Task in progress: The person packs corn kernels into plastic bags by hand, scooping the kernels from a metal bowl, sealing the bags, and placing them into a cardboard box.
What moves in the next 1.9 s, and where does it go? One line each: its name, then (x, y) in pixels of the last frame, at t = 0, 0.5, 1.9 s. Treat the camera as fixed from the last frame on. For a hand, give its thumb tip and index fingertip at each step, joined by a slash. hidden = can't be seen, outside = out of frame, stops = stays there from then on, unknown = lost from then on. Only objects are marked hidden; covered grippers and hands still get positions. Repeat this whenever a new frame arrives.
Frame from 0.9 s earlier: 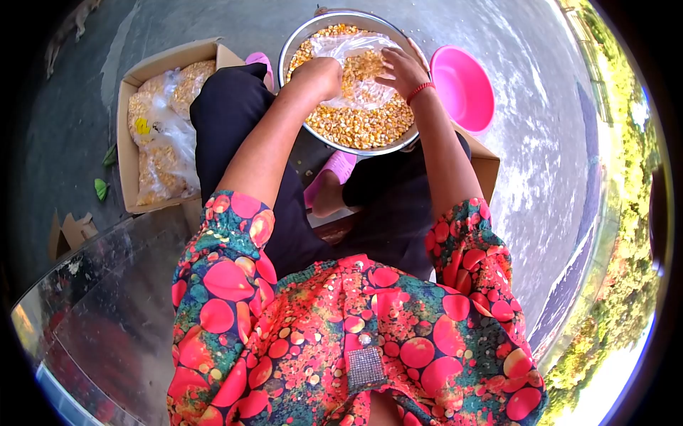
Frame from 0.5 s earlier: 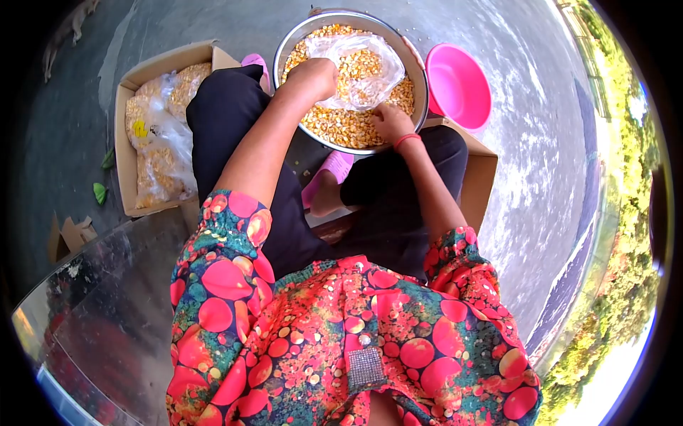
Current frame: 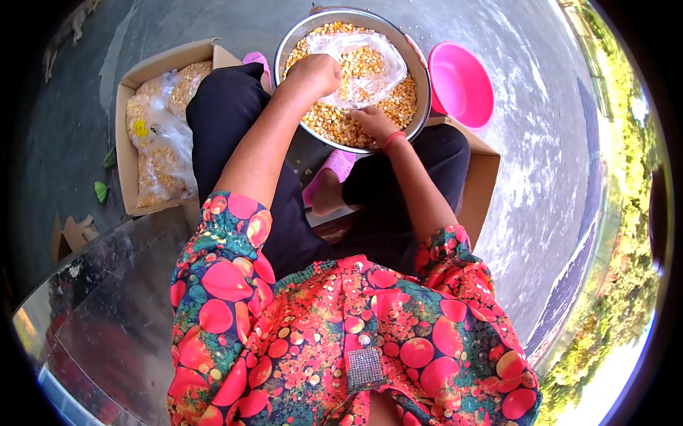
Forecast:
handful of corn kernels: (356, 125) (379, 106) hidden
left hand: (332, 83)/(335, 80) (327, 62)/(335, 56) (328, 86)/(342, 52)
right hand: (351, 113)/(351, 118) (376, 87)/(371, 92) (347, 122)/(352, 118)

